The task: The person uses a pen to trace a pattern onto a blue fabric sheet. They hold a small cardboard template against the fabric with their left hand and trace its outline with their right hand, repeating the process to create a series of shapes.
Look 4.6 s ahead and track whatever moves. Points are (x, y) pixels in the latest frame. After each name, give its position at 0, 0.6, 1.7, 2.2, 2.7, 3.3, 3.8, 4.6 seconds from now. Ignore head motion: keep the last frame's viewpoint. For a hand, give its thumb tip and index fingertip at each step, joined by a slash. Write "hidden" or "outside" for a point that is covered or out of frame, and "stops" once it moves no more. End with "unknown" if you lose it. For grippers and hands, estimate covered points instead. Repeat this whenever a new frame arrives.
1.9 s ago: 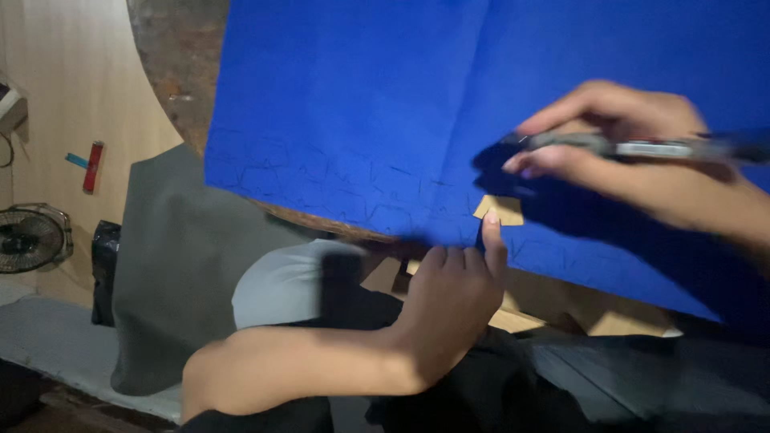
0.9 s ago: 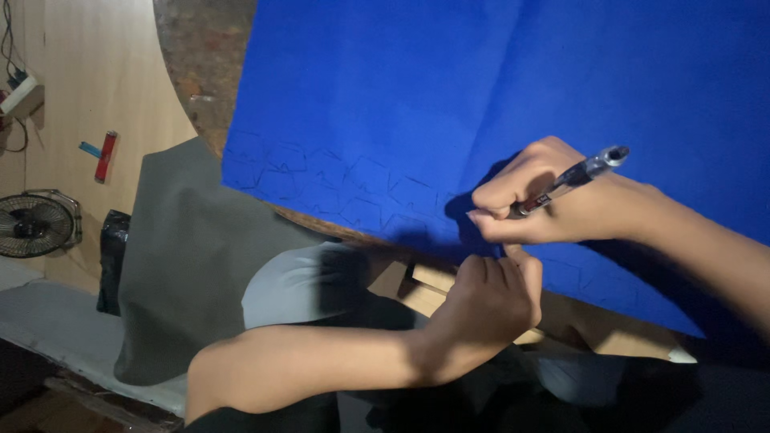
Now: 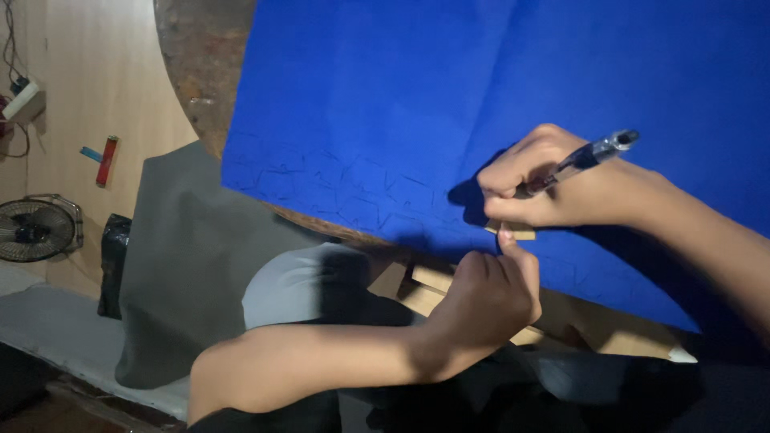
black and clear pen: (571, 166) (617, 167) (619, 186) (628, 172) (622, 301) (621, 312) (678, 257) (667, 269)
left hand: (504, 240)/(503, 234) (527, 256)/(502, 231) (492, 233)/(499, 228) (495, 241)/(498, 229) (483, 258)/(493, 236) (525, 229)/(585, 102) (517, 228)/(574, 87) (514, 230)/(570, 89)
right hand: (478, 207)/(538, 204) (498, 193)/(547, 194) (508, 200)/(572, 209) (524, 199)/(594, 189) (553, 291)/(540, 272) (545, 279)/(545, 270) (562, 227)/(596, 247) (556, 235)/(595, 255)

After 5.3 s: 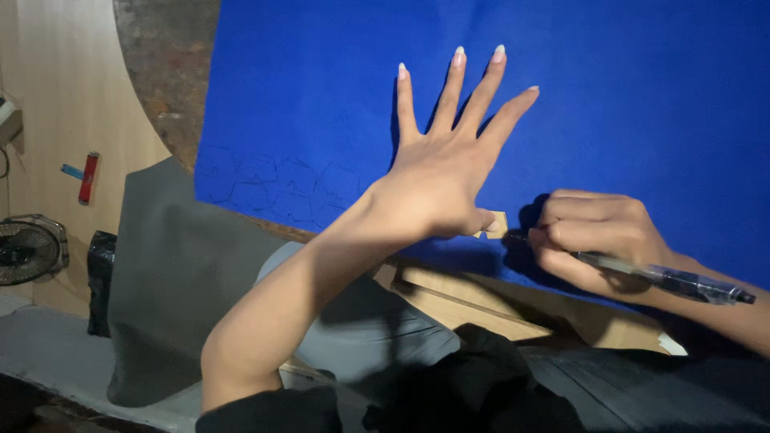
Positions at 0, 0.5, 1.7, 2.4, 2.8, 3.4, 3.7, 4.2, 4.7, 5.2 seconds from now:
black and clear pen: (632, 269) (620, 296) (623, 264) (598, 277) (589, 282) (585, 284) (592, 280) (583, 286) (591, 288) (622, 253)
left hand: (488, 226)/(532, 89) (478, 219)/(535, 89) (484, 217)/(534, 101) (494, 217)/(530, 95) (502, 220)/(531, 94) (500, 216)/(533, 95) (501, 223)/(532, 97) (494, 216)/(533, 97) (505, 219)/(534, 97) (499, 222)/(531, 98)
right hand: (528, 234)/(562, 254) (530, 277)/(563, 275) (522, 248)/(553, 258) (505, 250)/(534, 261) (500, 251)/(526, 262) (495, 248)/(523, 262) (503, 247)/(534, 259) (494, 245)/(509, 260) (500, 243)/(522, 261) (547, 215)/(576, 238)

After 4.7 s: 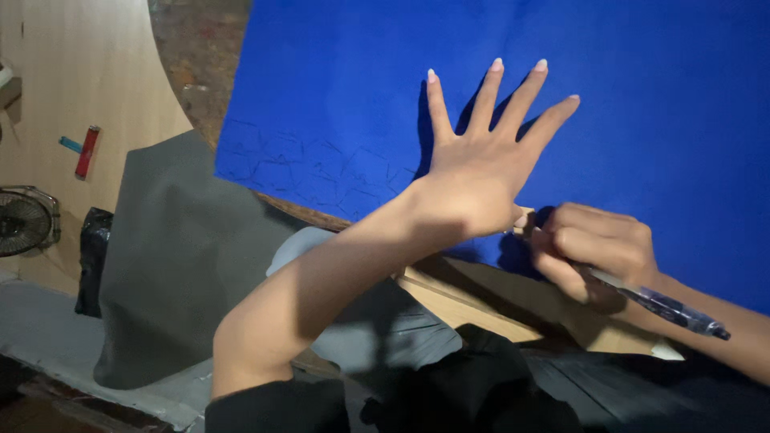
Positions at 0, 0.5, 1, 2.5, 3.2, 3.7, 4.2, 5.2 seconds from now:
black and clear pen: (626, 287) (654, 256) (602, 309) (604, 289) (650, 223) (619, 229) (600, 240) (600, 288)
small cardboard template: (521, 220) (521, 219) (510, 220) (507, 219) (521, 163) (521, 150) (517, 161) (551, 235)
left hand: (530, 217)/(574, 95) (524, 220)/(570, 96) (525, 229)/(562, 95) (456, 175)/(567, 96) (501, 164)/(553, 89) (502, 155)/(550, 95) (494, 166)/(549, 98) (458, 221)/(525, 91)
right hand: (533, 239)/(552, 258) (578, 214)/(606, 239) (529, 312)/(537, 265) (517, 238)/(557, 263) (588, 180)/(620, 198) (526, 212)/(574, 235) (501, 217)/(556, 243) (595, 277)/(568, 267)

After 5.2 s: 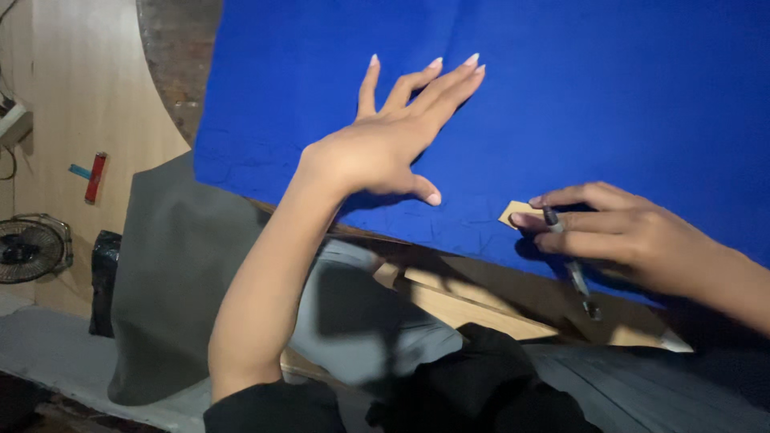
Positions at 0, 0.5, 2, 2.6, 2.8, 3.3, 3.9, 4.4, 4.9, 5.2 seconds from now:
black and clear pen: (573, 265) (564, 261) (562, 260) (562, 256) (560, 253) (654, 256) (588, 285) (583, 293) (592, 293) (608, 282)
left hand: (431, 209)/(479, 74) (495, 211)/(540, 108) (510, 258)/(531, 232) (516, 219)/(575, 134) (503, 200)/(589, 115) (503, 209)/(579, 110) (489, 197)/(592, 103) (505, 168)/(603, 120) (497, 171)/(602, 118) (492, 182)/(599, 121)
right hand: (568, 253)/(542, 246) (562, 252)/(530, 244) (575, 245)/(534, 237) (582, 214)/(517, 228) (583, 215)/(519, 226) (571, 257)/(549, 233) (516, 241)/(555, 261) (515, 249)/(536, 262) (524, 250)/(549, 267) (537, 237)/(553, 258)

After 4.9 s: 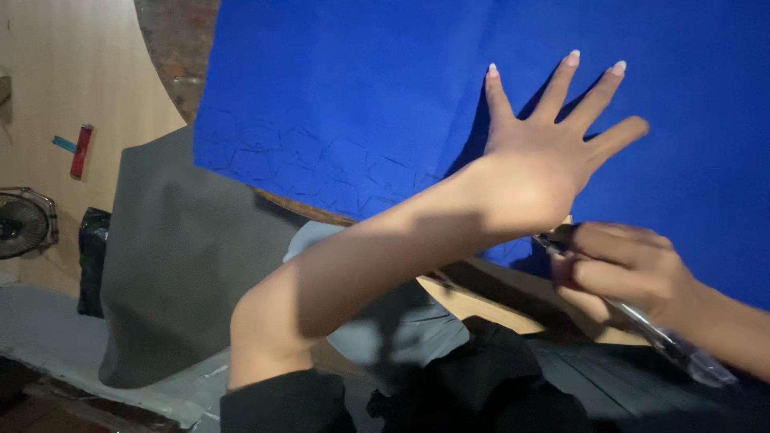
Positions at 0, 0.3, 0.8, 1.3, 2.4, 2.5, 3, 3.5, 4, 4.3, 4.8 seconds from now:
black and clear pen: (633, 315) (654, 306) (643, 307) (645, 309) (649, 310) (653, 310) (653, 316) (655, 314) (663, 322) (669, 320) (691, 319)
right hand: (557, 263)/(582, 282) (574, 251)/(589, 274) (567, 250)/(612, 284) (567, 252)/(610, 282) (571, 253)/(622, 281) (576, 256)/(620, 282) (580, 250)/(629, 286) (579, 262)/(622, 288) (586, 260)/(640, 293) (586, 258)/(639, 292) (605, 246)/(665, 293)

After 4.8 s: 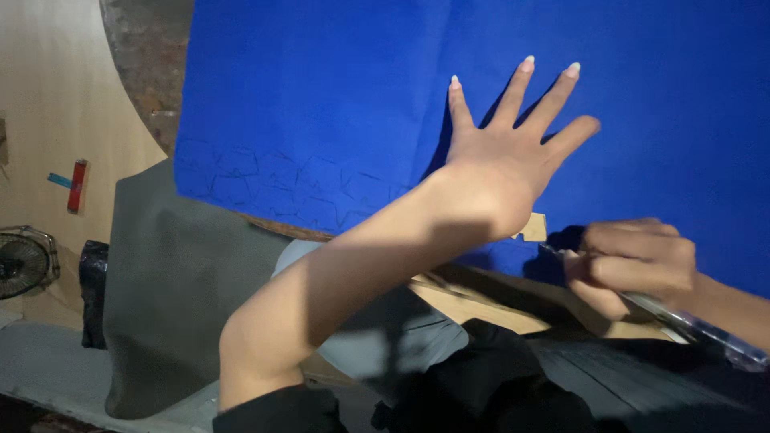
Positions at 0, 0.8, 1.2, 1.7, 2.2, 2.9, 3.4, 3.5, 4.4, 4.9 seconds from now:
black and clear pen: (653, 307) (669, 259) (674, 270) (676, 272) (669, 279) (691, 295) (632, 304) (630, 305) (651, 178) (649, 201)
left hand: (486, 178)/(596, 119) (480, 179)/(594, 122) (482, 183)/(596, 120) (486, 186)/(596, 120) (480, 183)/(595, 122) (485, 186)/(589, 123) (521, 282)/(530, 248) (546, 277)/(537, 238) (523, 242)/(524, 235) (541, 251)/(529, 237)
right hand: (569, 242)/(629, 284) (578, 221)/(619, 254) (582, 232)/(644, 262) (584, 226)/(654, 257) (578, 243)/(629, 271) (619, 297)/(579, 259) (563, 290)/(573, 273) (561, 288)/(572, 272) (521, 194)/(597, 202) (523, 211)/(589, 214)

